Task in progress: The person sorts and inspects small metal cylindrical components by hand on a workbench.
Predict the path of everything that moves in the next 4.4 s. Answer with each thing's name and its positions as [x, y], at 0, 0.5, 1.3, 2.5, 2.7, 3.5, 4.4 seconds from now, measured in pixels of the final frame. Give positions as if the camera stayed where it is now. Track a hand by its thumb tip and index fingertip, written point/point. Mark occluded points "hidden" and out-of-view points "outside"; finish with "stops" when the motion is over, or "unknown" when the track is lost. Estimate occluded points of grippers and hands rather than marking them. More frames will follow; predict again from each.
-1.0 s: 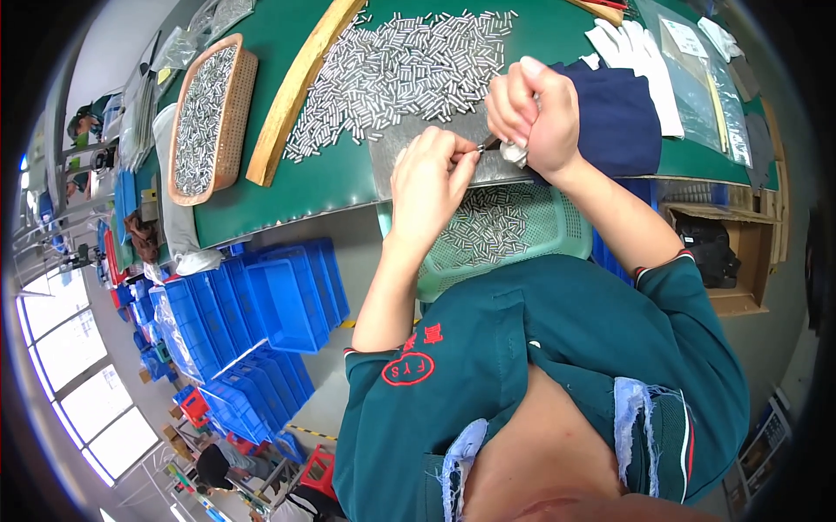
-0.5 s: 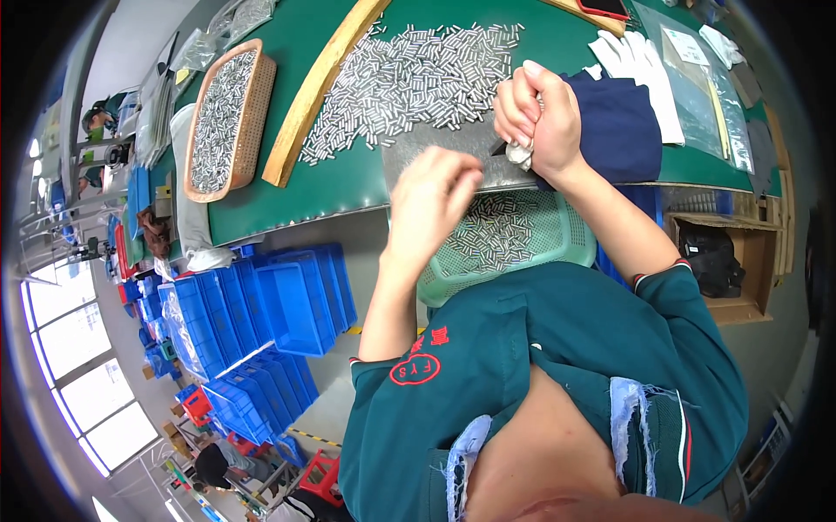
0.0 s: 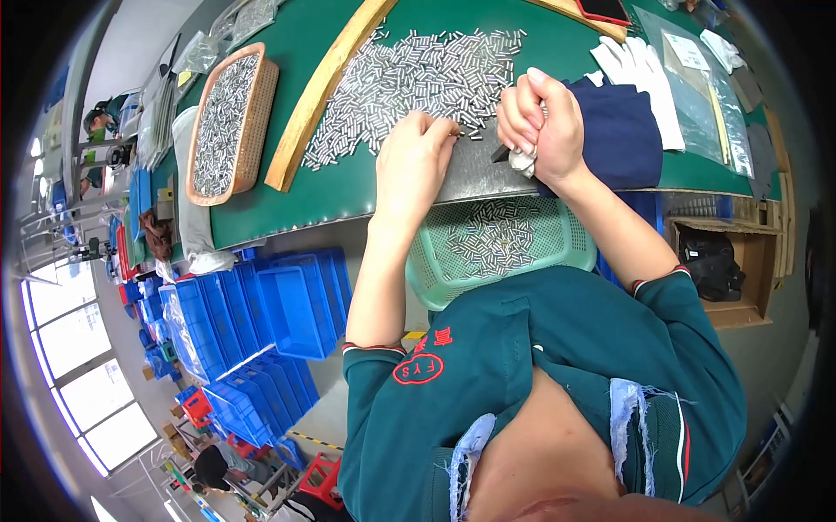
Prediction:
deburring blade with cloth-wrapped handle: [520, 157] [519, 158] [520, 158] [522, 156] [521, 157] [517, 162] [544, 101]
left hand: [450, 140]/[453, 130] [470, 164]/[465, 158] [477, 170]/[469, 166] [481, 170]/[481, 162] [479, 169]/[470, 165] [482, 174]/[474, 170] [439, 223]/[428, 222]

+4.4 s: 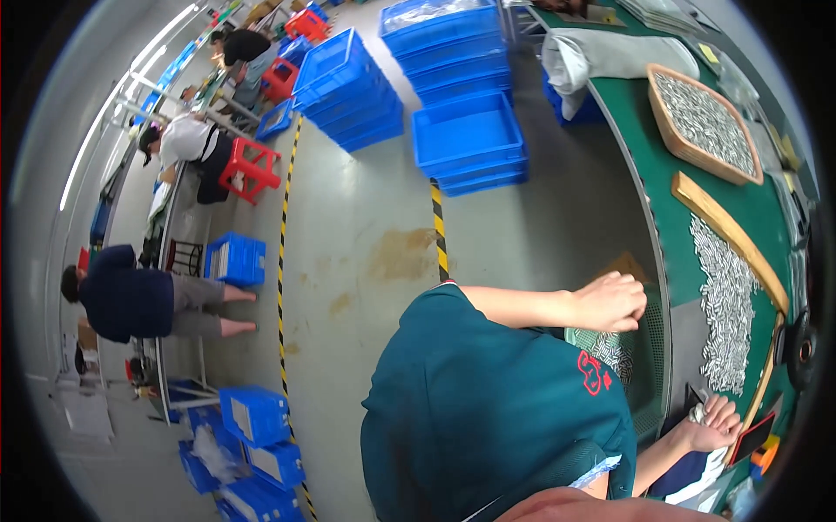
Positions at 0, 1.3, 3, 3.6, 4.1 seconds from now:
deburring blade with cloth-wrapped handle: [699, 411] [709, 417] [709, 432] [707, 432] [696, 424]
left hand: [631, 331]/[631, 320] [632, 309]/[637, 295] [601, 382]/[606, 376] [587, 398]/[590, 401] [571, 390]/[569, 383]
right hand: [740, 419]/[719, 431] [750, 414]/[732, 424] [743, 432]/[725, 448] [742, 432]/[724, 448] [737, 430]/[717, 441]

